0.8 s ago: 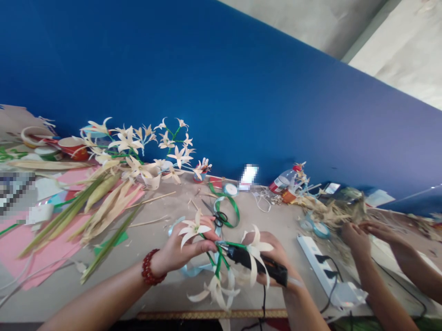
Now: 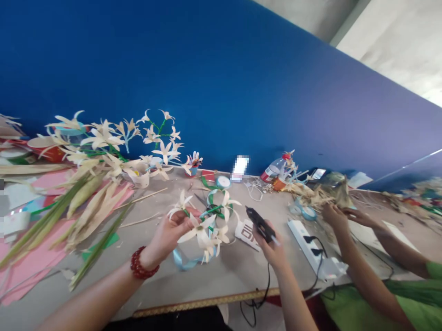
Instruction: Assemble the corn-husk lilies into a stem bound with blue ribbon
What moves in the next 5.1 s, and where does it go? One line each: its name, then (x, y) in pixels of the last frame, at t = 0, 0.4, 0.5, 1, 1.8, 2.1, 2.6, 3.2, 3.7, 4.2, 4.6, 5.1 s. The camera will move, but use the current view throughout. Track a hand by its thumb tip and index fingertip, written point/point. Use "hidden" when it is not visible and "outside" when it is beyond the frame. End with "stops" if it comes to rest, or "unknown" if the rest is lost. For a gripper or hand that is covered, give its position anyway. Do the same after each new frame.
corn-husk lily sprig with green stems: (206, 223) (208, 223) (209, 226) (217, 234) (215, 231) (213, 229) (214, 226) (212, 217) (209, 214) (208, 208) stops
black hot glue gun: (260, 224) (254, 242) (255, 244) hidden hidden hidden hidden (265, 254) stops
left hand: (199, 220)/(199, 217) (204, 220)/(204, 220) (204, 222)/(205, 221) (208, 233)/(211, 229) (207, 228)/(210, 229) (207, 228)/(208, 226) (207, 227)/(210, 224) (206, 222)/(207, 221) (203, 219)/(204, 218) (201, 216)/(202, 215) (200, 213)/(202, 212) (200, 213)/(201, 212)
right hand: (255, 235)/(256, 231) (259, 254)/(258, 241) (261, 254)/(258, 239) (236, 233)/(235, 224) (219, 233)/(226, 226) (219, 228)/(225, 227) (219, 225)/(223, 227) (216, 221)/(218, 217) (214, 216)/(218, 215) (211, 212)/(215, 211) (210, 210)/(214, 208) (209, 209)/(214, 206)

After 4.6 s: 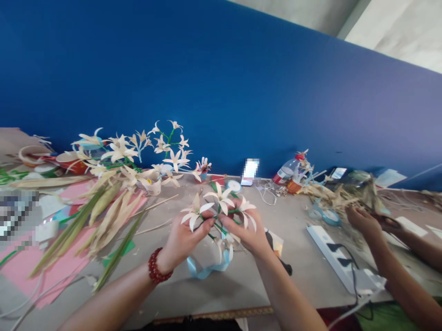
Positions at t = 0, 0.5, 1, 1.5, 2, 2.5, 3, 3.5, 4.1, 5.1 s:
corn-husk lily sprig with green stems: (218, 212) (217, 213) (217, 213) (216, 213) (216, 213) (216, 213) (212, 209) (210, 207) (202, 203) (203, 198)
left hand: (211, 219)/(213, 219) (212, 219)/(213, 218) (212, 220)/(213, 219) (212, 220)/(213, 221) (212, 221)/(213, 220) (211, 220)/(212, 220) (207, 215)/(207, 217) (205, 214)/(206, 216) (197, 208)/(198, 210) (199, 202)/(199, 206)
right hand: (221, 217)/(225, 214) (221, 216)/(226, 213) (222, 216)/(225, 214) (221, 217)/(224, 215) (221, 218)/(225, 216) (219, 217)/(223, 215) (214, 214)/(214, 213) (212, 212)/(212, 211) (202, 207)/(204, 205) (204, 201)/(205, 200)

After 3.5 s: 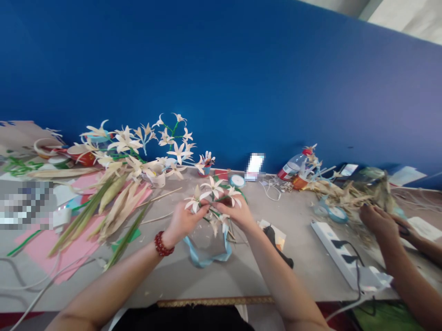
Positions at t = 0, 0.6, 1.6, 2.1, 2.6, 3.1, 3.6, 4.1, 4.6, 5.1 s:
corn-husk lily sprig with green stems: (213, 200) (205, 195) (206, 191) stops
left hand: (208, 206)/(208, 208) (200, 200)/(201, 202) (202, 194)/(202, 198) (202, 195)/(202, 198) (203, 195)/(203, 199) (203, 195)/(203, 197) (203, 197)/(204, 199) stops
right hand: (214, 204)/(214, 203) (205, 199)/(207, 198) (207, 194)/(209, 192) (207, 194)/(210, 193) stops

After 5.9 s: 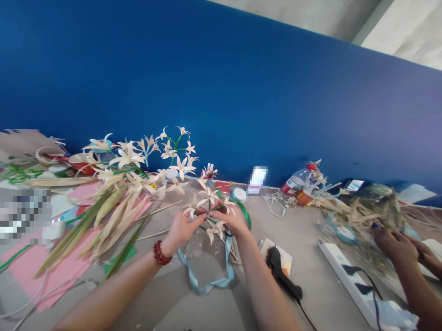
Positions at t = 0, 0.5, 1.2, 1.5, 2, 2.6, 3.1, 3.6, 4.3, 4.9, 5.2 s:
corn-husk lily sprig with green stems: (209, 210) (211, 208) (220, 205) (217, 214) (217, 216) (221, 222) (218, 222) (221, 223) (214, 220) stops
light blue ribbon strip: (209, 287) (210, 288) (211, 293) (208, 297) (211, 297) (212, 298) (210, 296) (211, 296) (209, 292) stops
left hand: (206, 214)/(206, 215) (201, 218)/(200, 209) (191, 293)/(194, 290) (195, 232)/(196, 230) (206, 234)/(202, 237) (209, 241)/(204, 243) (207, 241)/(202, 242) (210, 239)/(205, 241) (206, 235)/(202, 235) (206, 237)/(202, 239) (206, 238)/(202, 240)
right hand: (211, 213)/(213, 211) (215, 209)/(219, 207) (224, 207)/(227, 206) (221, 216)/(222, 212) (232, 213)/(226, 218) (222, 229)/(222, 228) (232, 221)/(233, 227) (220, 235)/(218, 232) (228, 243)/(224, 245) (288, 282)/(287, 264) (282, 280)/(279, 267)

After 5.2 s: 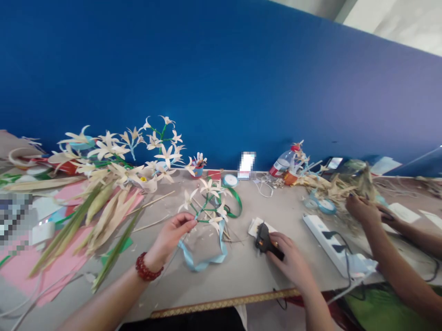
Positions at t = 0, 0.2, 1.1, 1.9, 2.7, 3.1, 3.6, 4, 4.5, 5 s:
corn-husk lily sprig with green stems: (206, 204) (206, 204) (206, 203) (203, 186) (200, 184) (204, 184) (206, 187) (199, 184) (201, 184) (203, 186)
light blue ribbon strip: (203, 265) (203, 265) (201, 264) (191, 273) (190, 274) (191, 272) (191, 271) stops
right hand: (271, 250)/(268, 240) (274, 251)/(269, 240) (270, 242)/(267, 233) (191, 227)/(191, 234) (194, 230)/(192, 235) (197, 232)/(196, 237) (195, 236)/(194, 241) (191, 237)/(190, 242) (192, 241)/(190, 243) (194, 243)/(192, 246)

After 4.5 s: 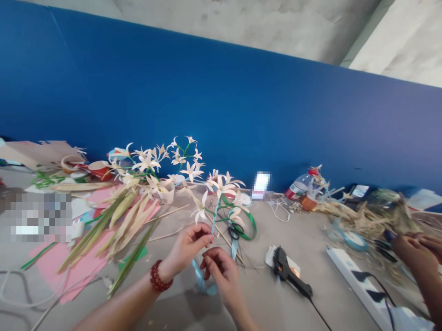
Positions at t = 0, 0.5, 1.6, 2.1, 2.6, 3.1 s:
corn-husk lily sprig with green stems: (219, 200) (221, 203) (216, 231) (177, 230) (179, 229) (172, 225)
light blue ribbon strip: (204, 288) (206, 287) (219, 288) (211, 289) stops
left hand: (212, 236)/(211, 237) (215, 238)/(213, 240) (224, 263)/(223, 264) (203, 253)/(203, 254) (202, 256)/(202, 255) (196, 250)/(194, 251)
right hand: (208, 257)/(205, 260) (210, 260)/(207, 264) (234, 286)/(228, 290) (221, 276)/(216, 277) (216, 279)/(212, 282) (224, 286)/(220, 290)

